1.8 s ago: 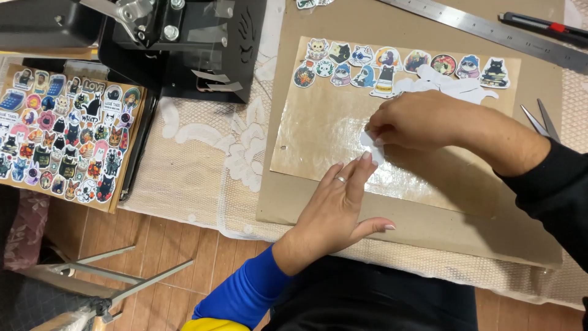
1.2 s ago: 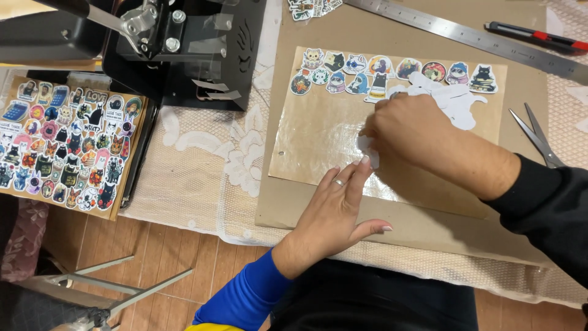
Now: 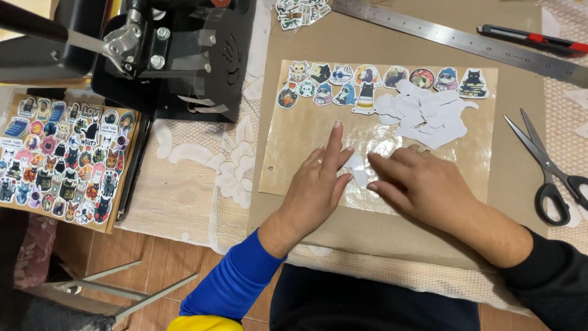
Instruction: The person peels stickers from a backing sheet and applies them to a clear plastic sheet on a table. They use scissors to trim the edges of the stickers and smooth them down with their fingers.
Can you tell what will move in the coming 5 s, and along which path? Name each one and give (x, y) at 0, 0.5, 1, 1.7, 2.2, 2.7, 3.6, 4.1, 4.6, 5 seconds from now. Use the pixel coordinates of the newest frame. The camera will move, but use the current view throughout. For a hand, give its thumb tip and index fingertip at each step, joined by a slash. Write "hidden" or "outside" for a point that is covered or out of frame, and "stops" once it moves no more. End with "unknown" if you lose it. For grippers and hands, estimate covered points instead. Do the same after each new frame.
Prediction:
blue thermos sticker: (356, 167) (359, 161) (403, 161) (412, 156) (466, 141) (489, 161) (486, 178) (483, 177) (487, 173) (376, 162)
black-handled scissors: (547, 165) (547, 165) (547, 165) (547, 165) (541, 160) outside (487, 214) (482, 210) (538, 173) (541, 149)
left hand: (350, 176)/(338, 124) (350, 170)/(323, 116) (403, 164)/(366, 90) (413, 160)/(371, 82) (471, 157)/(413, 3) (490, 177)/(454, 7) (484, 193)/(462, 26) (479, 190)/(460, 28) (487, 183)/(459, 25) (380, 168)/(403, 156)
right hand: (373, 184)/(371, 162) (379, 185)/(379, 165) (402, 170)/(405, 167) (450, 138)/(436, 148) (551, 194)/(550, 162) (530, 252)/(576, 202) (434, 233)/(452, 226) (433, 227)/(453, 223) (471, 199)/(502, 178) (548, 176)/(547, 152)

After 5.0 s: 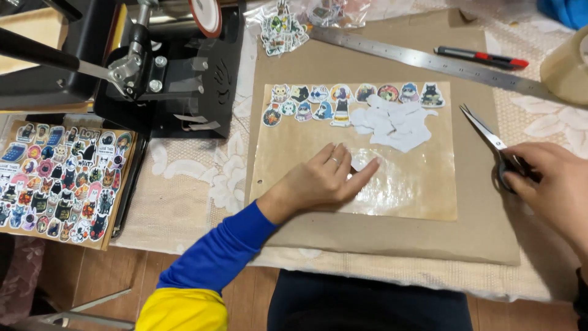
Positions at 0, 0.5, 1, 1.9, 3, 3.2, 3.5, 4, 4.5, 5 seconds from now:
small piece of clear tape: hidden hidden (390, 195) (399, 191) (364, 187) (364, 187) (362, 187) (360, 179) (357, 177) (354, 176)
left hand: (358, 172)/(377, 160) (368, 178)/(385, 174) (352, 180)/(382, 195) (352, 199)/(352, 175) (351, 195)/(363, 193) (348, 193)/(360, 193) (343, 198)/(359, 195) (349, 183)/(352, 181) (348, 177)/(344, 145) (349, 178)/(349, 170)
right hand: (510, 174)/(506, 153) (411, 159)/(399, 161) (406, 188)/(402, 188) (414, 190)/(415, 191) (375, 190)/(368, 199) (374, 190)/(368, 198) (372, 187)/(366, 197) (370, 180)/(370, 185) (368, 173)/(371, 176) (366, 180)/(362, 172)

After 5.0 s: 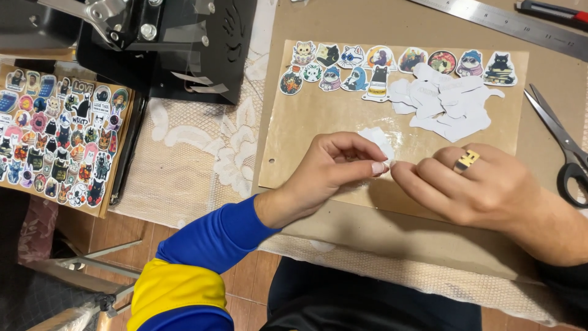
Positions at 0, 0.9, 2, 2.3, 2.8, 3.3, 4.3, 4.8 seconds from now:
blue thermos sticker: (377, 141) (377, 141) (377, 141) (377, 141) (377, 141) (377, 141) (378, 144) (408, 169)
black-handled scissors: (568, 145) (568, 145) (565, 145) (587, 192) (480, 256) (478, 251) (573, 150) outside
small piece of clear tape: (389, 166) (389, 169) (395, 171) (440, 206) (472, 225) (467, 218) hidden hidden
left hand: (382, 168)/(383, 159) (384, 169)/(389, 156) (385, 170)/(392, 159) (423, 212)/(435, 198) (456, 227)/(470, 212) (454, 218)/(460, 203) (361, 145)/(377, 116) (402, 178)/(408, 175)
right hand: (405, 175)/(401, 164) (399, 168)/(405, 167) (582, 183)/(581, 143) (567, 226)/outside (429, 275)/(450, 249) (427, 268)/(446, 244) (562, 182)/(578, 153) (436, 199)/(436, 167)

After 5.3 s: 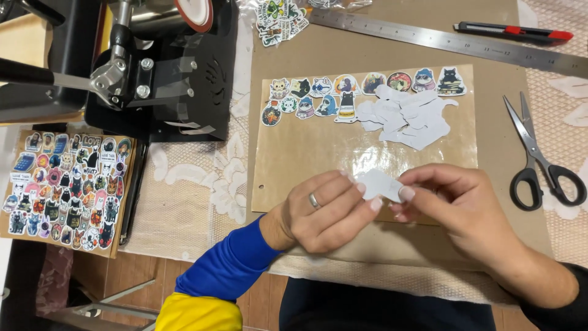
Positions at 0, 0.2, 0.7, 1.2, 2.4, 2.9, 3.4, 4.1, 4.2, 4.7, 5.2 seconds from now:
blue thermos sticker: (379, 186) (384, 192) (386, 209) (386, 208) (478, 82) (464, 76) (461, 78) (463, 76) (462, 73) outside outside
glossy brown sheet with two rows of stickers: (366, 145) (366, 145) (366, 145) (366, 145) (372, 157) (371, 164) (373, 168) (373, 168) (376, 170) (396, 161) (428, 143)
pile of white face-down stickers: (407, 117) (407, 117) (407, 117) (407, 117) (437, 140) (443, 172) (443, 177) (490, 153) stops
left hand: (371, 207)/(372, 202) (370, 219)/(374, 217) (369, 196)/(376, 203) (371, 194)/(377, 200) (440, 177)/(419, 116) (425, 201)/(419, 126) (391, 152)/(407, 112) (286, 128)/(264, 115) (275, 129)/(266, 124) (289, 163)/(291, 151) (287, 139)/(279, 119)
right hand: (404, 194)/(396, 186) (408, 189)/(398, 180) (398, 200)/(402, 167) (397, 200)/(402, 171) (508, 85)/(518, 77) (486, 78)/(490, 74) (480, 77)/(483, 76) (479, 75)/(483, 76) (479, 75)/(484, 73) outside outside

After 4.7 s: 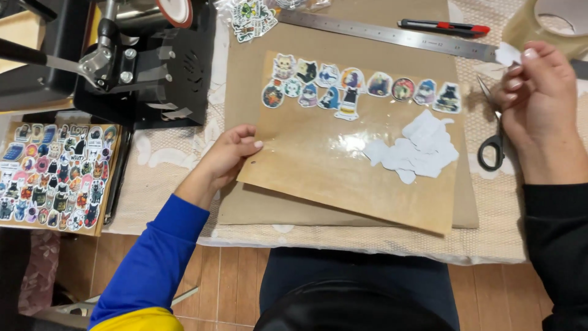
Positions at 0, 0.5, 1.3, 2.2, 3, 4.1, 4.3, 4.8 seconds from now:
blue thermos sticker: (508, 55) (550, 43) (566, 27) (331, 117) hidden (476, 49) (414, 104) (380, 113)
glossy brown sheet with two rows of stickers: (354, 140) (358, 107) (298, 76) (312, 141) (296, 136) stops
left hand: (262, 145)/(264, 134) (251, 113)/(244, 96) (148, 56)/(121, 17) (306, 136)/(293, 142) (246, 210)/(249, 176) (225, 178)/(229, 154) (227, 169)/(229, 146) (380, 141)/(372, 128)
right hand: (521, 58)/(532, 51) (569, 47)/(578, 44) (587, 33)/(583, 26) (337, 104)/(328, 89) unknown

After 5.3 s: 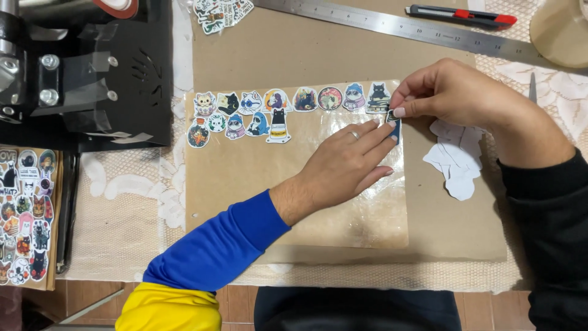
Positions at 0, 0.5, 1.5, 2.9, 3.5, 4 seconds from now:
blue thermos sticker: (393, 127) (393, 126) (398, 139) hidden (402, 126) (402, 126)
strip of clear tape: hidden hidden hidden (71, 37) (77, 35) (151, 30)
left hand: (391, 169)/(393, 142) (390, 170)/(394, 141) (391, 185)/(402, 130) unknown
right hand: (395, 112)/(395, 116) (401, 93)/(404, 92) (517, 66)/(517, 64) (155, 60)/(177, 71) (104, 24)/(115, 33) (190, 31)/(210, 42)

